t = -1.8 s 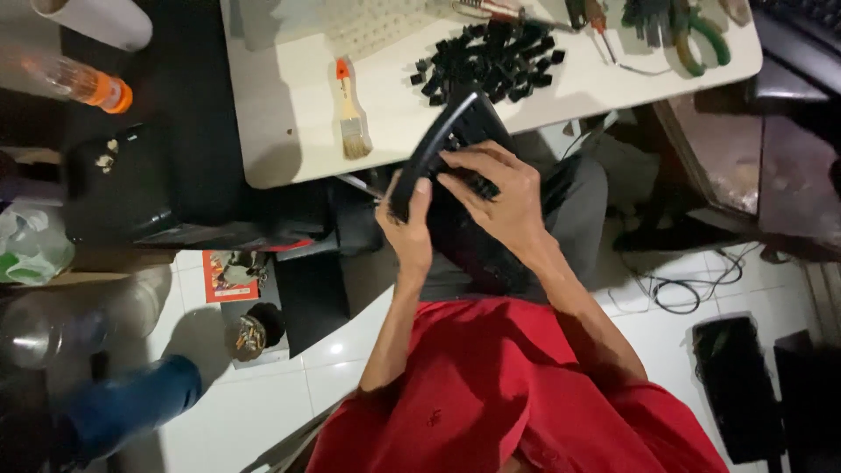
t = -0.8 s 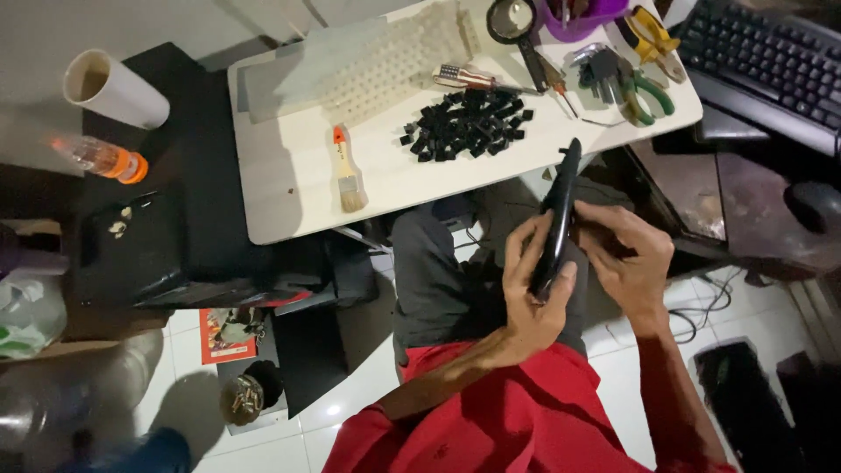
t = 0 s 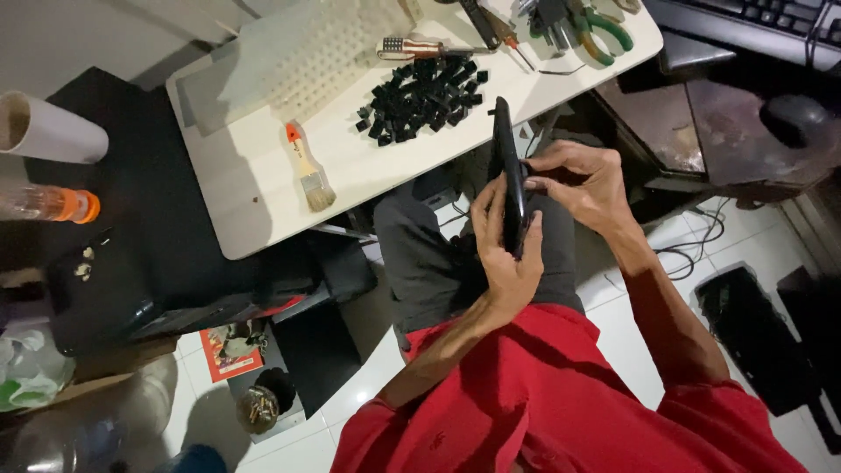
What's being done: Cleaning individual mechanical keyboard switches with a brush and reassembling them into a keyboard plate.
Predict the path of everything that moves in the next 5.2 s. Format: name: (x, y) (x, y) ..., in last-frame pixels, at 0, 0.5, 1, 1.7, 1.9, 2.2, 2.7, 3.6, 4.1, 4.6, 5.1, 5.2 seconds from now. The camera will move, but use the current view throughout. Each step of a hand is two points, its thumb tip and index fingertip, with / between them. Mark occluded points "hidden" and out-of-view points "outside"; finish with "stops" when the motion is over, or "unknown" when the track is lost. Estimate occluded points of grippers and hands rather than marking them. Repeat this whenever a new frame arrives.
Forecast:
black keyboard with missing keys: (507, 184) (507, 182) (504, 185) (477, 185) (463, 196) (423, 233) (402, 239) (406, 242) stops
wide black keycap: hidden hidden hidden hidden hidden hidden hidden (453, 97) (438, 97) (443, 103) (465, 118) (472, 118)
left hand: (537, 213)/(506, 175) (535, 213)/(505, 175) (532, 214)/(503, 177) (492, 212)/(469, 179) (460, 215)/(437, 183) (370, 262)/(361, 254) (351, 274)/(329, 245) (351, 285)/(341, 272) (349, 285)/(338, 275) (357, 282)/(344, 268) (397, 283)/(397, 268) (399, 284)/(396, 267)
right hand: (531, 179)/(529, 166) (534, 178)/(527, 164) (536, 178)/(523, 167) (497, 181)/(487, 163) (473, 179)/(472, 152) (481, 150)/(476, 143) (425, 138)/(418, 125) (447, 99)/(446, 95) (438, 102)/(442, 90) (450, 117)/(443, 95) (456, 136)/(470, 107) (460, 139)/(465, 96)

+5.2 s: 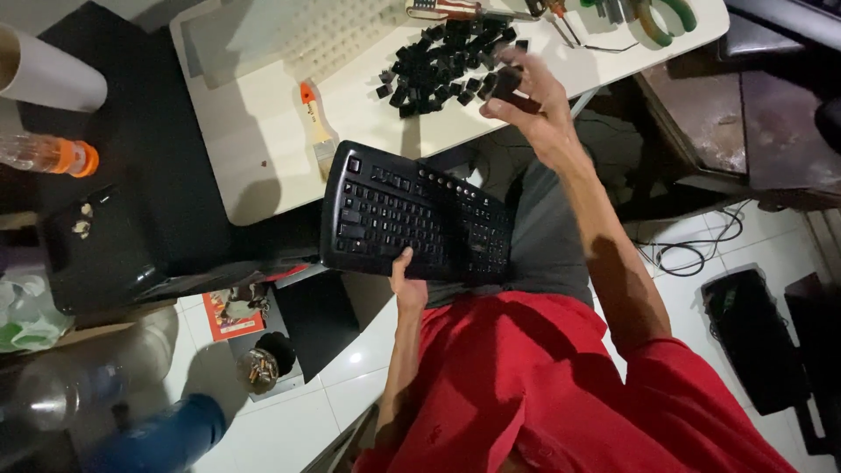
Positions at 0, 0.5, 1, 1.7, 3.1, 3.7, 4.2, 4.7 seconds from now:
black keyboard with missing keys: (419, 217) (414, 216) (404, 212) (430, 190) (440, 164) (424, 153) (426, 146) (426, 146)
wide black keycap: (506, 84) (516, 95) (533, 90) (551, 103) (469, 164) (485, 189) (492, 185) (503, 181)
left hand: (406, 256)/(404, 239) (431, 258)/(429, 249) (417, 258)/(416, 251) (433, 238)/(435, 236) (448, 222)/(453, 218) (425, 208)/(417, 203) stops
right hand: (489, 107)/(500, 58) (538, 81)/(509, 81) (523, 103)/(535, 58) (573, 97)/(557, 83) (478, 167)/(473, 150) (492, 197)/(491, 179) (496, 192)/(497, 175) (512, 190)/(507, 180)

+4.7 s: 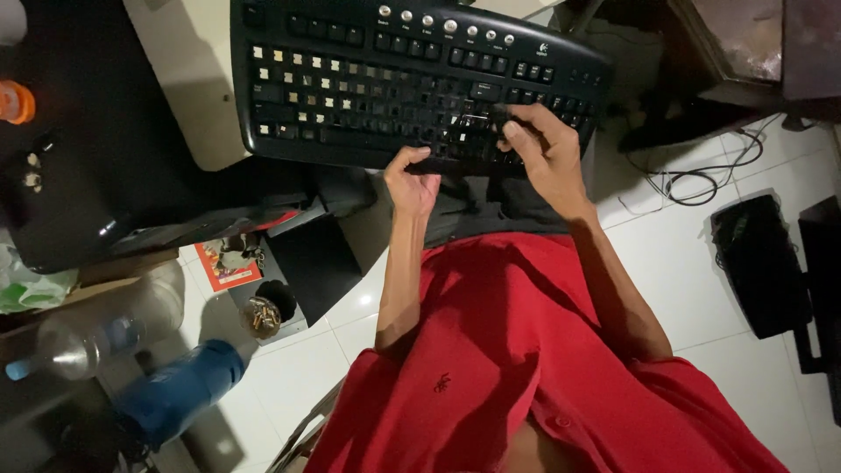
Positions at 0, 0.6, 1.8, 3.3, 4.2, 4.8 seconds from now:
black keyboard with missing keys: (418, 87) (433, 111) (447, 173) (473, 158) (475, 141) (475, 141)
wide black keycap: (499, 116) (512, 126) (485, 159) (489, 155) (499, 143) (507, 135)
left hand: (422, 156)/(414, 152) (439, 165)/(427, 165) (443, 192)/(431, 181) (453, 197)/(447, 181) (478, 216)/(478, 205) (474, 168)/(480, 157)
right hand: (510, 126)/(504, 114) (523, 132)/(517, 118) (491, 174)/(497, 152) (493, 167)/(498, 146) (508, 156)/(505, 138) (514, 149)/(512, 129)

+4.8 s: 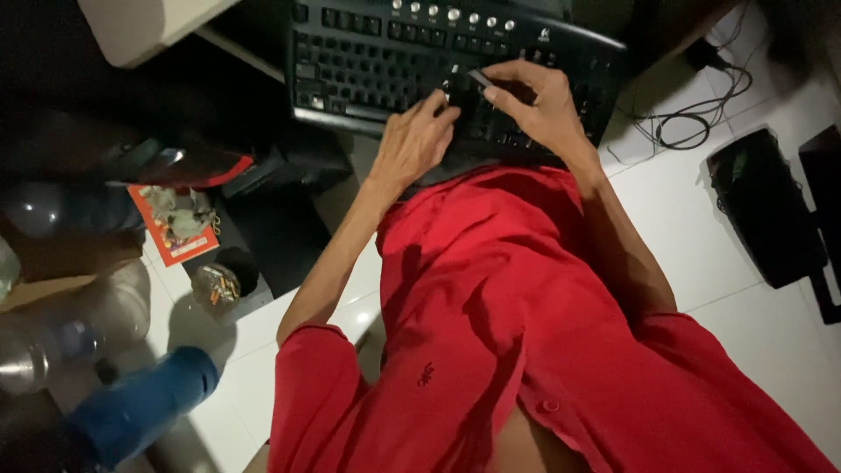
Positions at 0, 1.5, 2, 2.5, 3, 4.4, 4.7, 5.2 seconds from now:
wide black keycap: (480, 79) (481, 82) (485, 87) (478, 98) (473, 97) (467, 104) (465, 98) (471, 95)
left hand: (446, 122)/(452, 109) (452, 108)/(454, 99) (454, 120)/(459, 103) (452, 118)/(459, 99) (459, 114)/(455, 96) (453, 102)/(444, 101) stops
right hand: (488, 94)/(485, 72) (496, 95)/(489, 78) (497, 99)/(489, 80) (488, 110)/(481, 92) (487, 105)/(483, 85) (481, 110)/(476, 95) (481, 96)/(481, 84) (482, 40)/(481, 32)

